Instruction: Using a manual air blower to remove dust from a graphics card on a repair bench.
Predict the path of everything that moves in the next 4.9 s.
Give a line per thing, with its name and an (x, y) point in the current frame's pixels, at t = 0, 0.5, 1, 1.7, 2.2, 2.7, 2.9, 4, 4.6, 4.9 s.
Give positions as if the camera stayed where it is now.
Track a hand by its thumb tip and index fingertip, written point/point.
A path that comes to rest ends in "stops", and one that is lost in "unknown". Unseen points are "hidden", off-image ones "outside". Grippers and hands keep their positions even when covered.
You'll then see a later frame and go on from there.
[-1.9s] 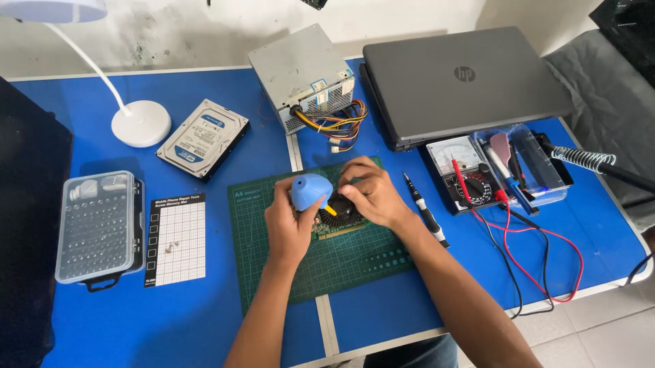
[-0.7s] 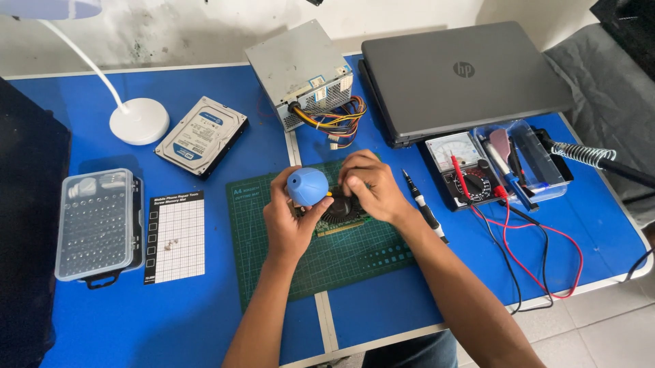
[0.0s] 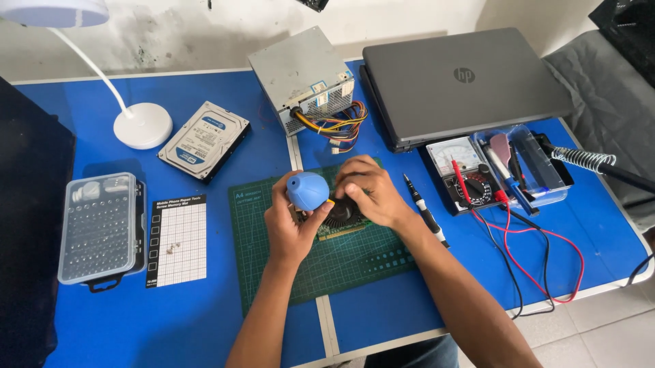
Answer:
left hand: (329, 201)/(296, 172) (316, 195)/(298, 175) (322, 198)/(292, 172) (324, 198)/(289, 171) (322, 197)/(289, 172) (318, 198)/(286, 174) (314, 195)/(291, 178) (314, 196)/(293, 179) (319, 197)/(289, 175) (313, 194)/(291, 178)
right hand: (344, 185)/(338, 198) (356, 168)/(350, 192) (349, 177)/(340, 198) (351, 173)/(351, 196) (341, 180)/(356, 203) (344, 179)/(353, 207) (340, 182)/(349, 206) (350, 170)/(355, 202) (340, 178)/(355, 207) (338, 179)/(350, 210)

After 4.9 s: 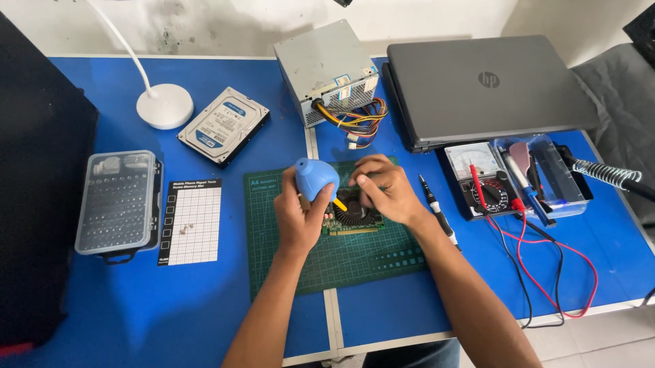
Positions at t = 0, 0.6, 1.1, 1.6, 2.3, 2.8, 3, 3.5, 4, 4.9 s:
left hand: (331, 188)/(310, 170) (328, 189)/(308, 173) (334, 190)/(310, 169) (330, 190)/(307, 169) (329, 189)/(308, 169) (324, 188)/(304, 167) (325, 189)/(303, 168) (319, 187)/(304, 169) (325, 188)/(311, 173) (316, 185)/(306, 172)
right hand: (357, 175)/(365, 207) (357, 179)/(357, 203) (358, 175)/(358, 202) (362, 172)/(369, 206) (357, 178)/(353, 200) (360, 178)/(362, 202) (358, 181)/(360, 201) (354, 181)/(355, 202) (357, 181)/(360, 206) (354, 183)/(360, 201)

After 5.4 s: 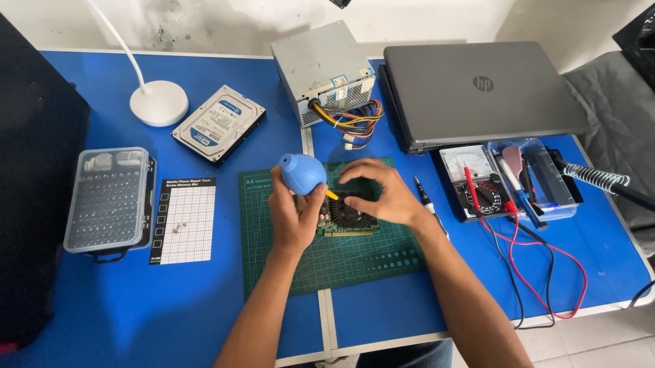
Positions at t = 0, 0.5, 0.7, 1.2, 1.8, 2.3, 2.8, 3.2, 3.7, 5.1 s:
right hand: (345, 198)/(338, 181) (346, 204)/(335, 179) (344, 209)/(334, 180) (350, 212)/(337, 181) (348, 216)/(339, 182) (348, 211)/(338, 180) (350, 213)/(339, 181) stops

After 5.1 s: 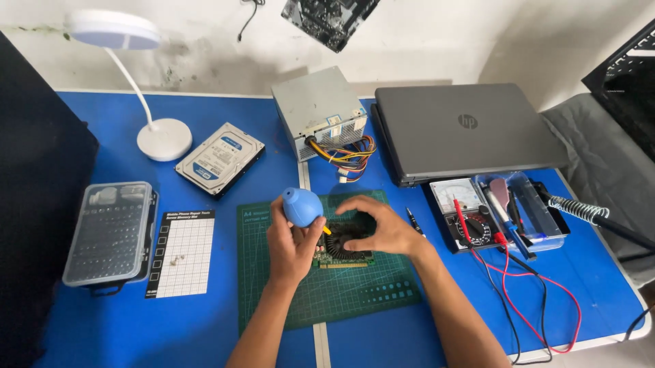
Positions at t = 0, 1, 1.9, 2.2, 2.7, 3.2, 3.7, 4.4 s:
left hand: (323, 219)/(298, 196) (316, 217)/(293, 208) (314, 221)/(298, 212) (321, 221)/(299, 213) (315, 219)/(299, 216) (319, 221)/(300, 208) (320, 225)/(295, 210) (320, 223)/(298, 213)

